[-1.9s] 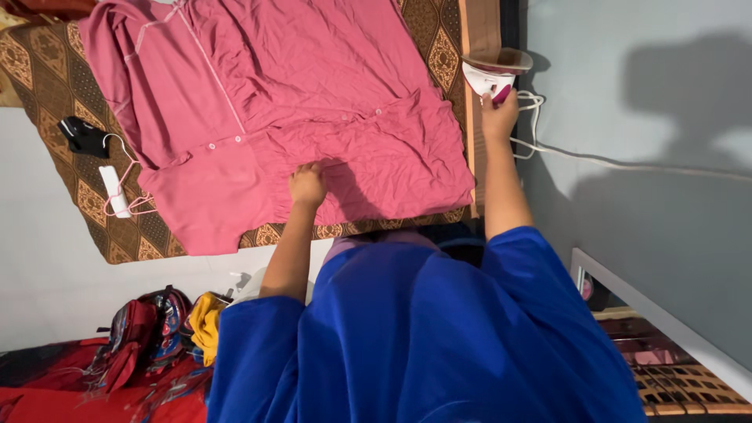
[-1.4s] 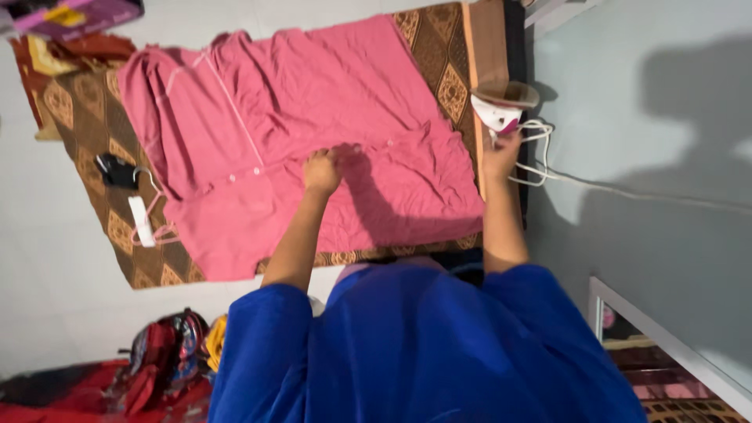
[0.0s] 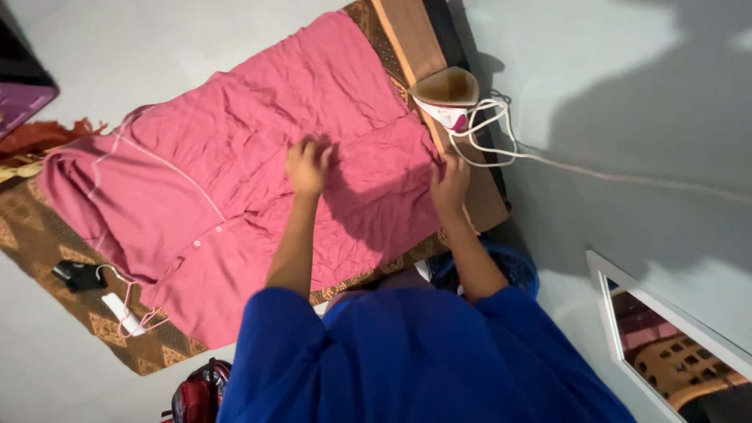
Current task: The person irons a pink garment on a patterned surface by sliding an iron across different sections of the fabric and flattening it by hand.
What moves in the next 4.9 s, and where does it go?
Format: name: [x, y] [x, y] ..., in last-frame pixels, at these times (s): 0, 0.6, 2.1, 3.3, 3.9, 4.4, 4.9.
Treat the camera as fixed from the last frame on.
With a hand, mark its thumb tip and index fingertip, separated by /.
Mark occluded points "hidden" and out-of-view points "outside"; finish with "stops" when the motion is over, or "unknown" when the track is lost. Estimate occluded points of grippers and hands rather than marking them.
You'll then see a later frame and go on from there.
pink buttoned garment: [256, 188] [250, 205] [266, 225] [269, 242] [281, 224] [283, 226] [299, 230]
white and magenta iron: [447, 101] [447, 101] [447, 101] [447, 101] [447, 101] [412, 164] [414, 243]
left hand: [329, 150]/[317, 140] [231, 248]/[222, 236] [339, 320]/[334, 293] [249, 359]/[248, 348] [246, 356]/[258, 340] [253, 360]/[255, 345] [236, 389]/[236, 382]
right hand: [430, 163]/[440, 155] [392, 141]/[389, 136] [360, 277]/[355, 253] [463, 237]/[473, 232] [454, 159]/[478, 146] [393, 215]/[408, 197] [393, 283]/[407, 263]

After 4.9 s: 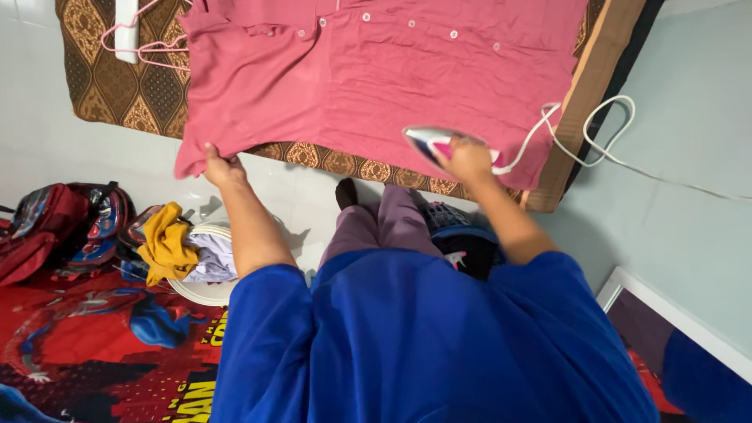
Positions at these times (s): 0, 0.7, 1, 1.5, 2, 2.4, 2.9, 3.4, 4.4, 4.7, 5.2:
pink buttoned garment: [385, 41] [375, 36] [374, 24] [377, 20] [377, 35] [383, 43] [381, 42] [378, 39] [361, 43] [360, 42] [369, 31]
white and magenta iron: [444, 149] [469, 123] [449, 151] [527, 84] [443, 142] [438, 127] [431, 93] [449, 170] [295, 139] [343, 147] [432, 116]
left hand: [203, 138]/[203, 135] [295, 140]/[291, 143] [397, 159]/[397, 145] [390, 164]/[396, 145] [344, 138]/[335, 145] [314, 132]/[319, 133] [308, 132]/[310, 130] [299, 130]/[301, 124] [241, 145]/[243, 147] [291, 157]/[288, 155] [360, 179]/[360, 155]
right hand: [435, 149]/[455, 143] [464, 120]/[483, 125] [442, 147]/[458, 146] [525, 78]/[547, 85] [438, 142]/[457, 140] [431, 129]/[449, 119] [426, 90]/[446, 87] [442, 177]/[462, 167] [290, 145]/[304, 136] [335, 153]/[356, 144] [432, 118]/[451, 109]

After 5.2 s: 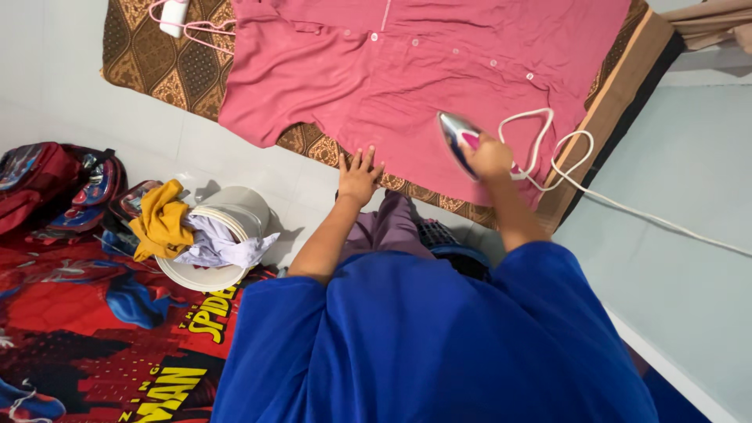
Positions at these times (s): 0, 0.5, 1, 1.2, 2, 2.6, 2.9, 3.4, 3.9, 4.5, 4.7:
pink buttoned garment: [423, 49] [422, 54] [418, 40] [418, 36] [416, 36] [413, 40] [411, 39] [424, 26] stops
white and magenta iron: [464, 141] [471, 126] [428, 130] [430, 82] [384, 168] [382, 127] [347, 106] [394, 185] [587, 286] [580, 177] [592, 163]
left hand: [379, 186]/[384, 162] [385, 186]/[385, 168] [377, 188]/[380, 171] [377, 187]/[379, 170] [332, 121]/[332, 125] [305, 120]/[299, 122] [304, 121]/[298, 122] [317, 153]/[313, 147] [333, 139]/[334, 138] [363, 131]/[365, 129] [365, 130]/[366, 129]
right hand: [461, 143]/[480, 138] [466, 127]/[485, 128] [418, 135]/[436, 126] [418, 85]/[438, 77] [376, 172]/[393, 167] [378, 131]/[395, 125] [342, 112]/[360, 110] [388, 177]/[403, 172] [569, 264]/[574, 285] [556, 185]/[566, 188] [564, 164]/[578, 165]

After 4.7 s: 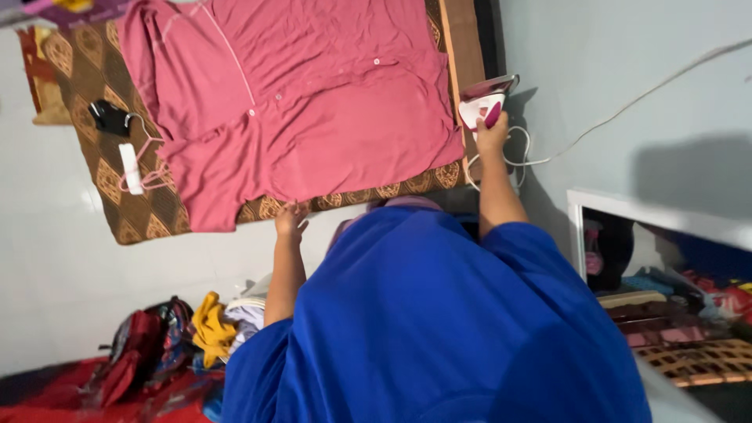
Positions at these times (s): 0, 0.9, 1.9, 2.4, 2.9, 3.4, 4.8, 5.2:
pink buttoned garment: [300, 88] [290, 90] [280, 102] [278, 110] [279, 114] stops
white and magenta iron: [486, 103] [460, 112] stops
left hand: [293, 200]/[297, 197] [214, 188]/[226, 192] [173, 222]/[169, 225] [188, 208]/[169, 219] [259, 129]/[257, 114] [257, 133]/[256, 124] [273, 121]/[265, 121] [268, 122]/[264, 118]
right hand: [474, 116]/[488, 108] [444, 152]/[448, 150] [430, 171]/[440, 165] [425, 169]/[433, 161] [412, 96]/[408, 87] [415, 87]/[412, 81] [356, 100]/[358, 97] [359, 103]/[359, 96]

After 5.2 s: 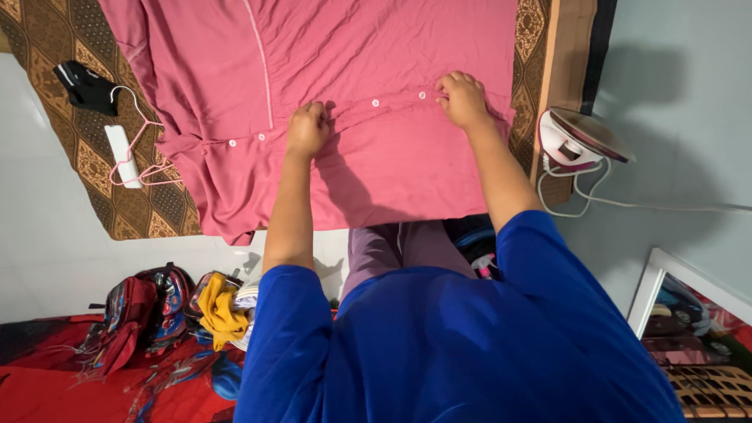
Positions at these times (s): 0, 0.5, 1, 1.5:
left hand: [325, 119]/[322, 116] [324, 127]/[322, 125] [318, 139]/[318, 136] [315, 105]/[311, 102]
right hand: [438, 99]/[439, 91] [453, 101]/[451, 102] [470, 116]/[475, 110] [490, 79]/[496, 75]

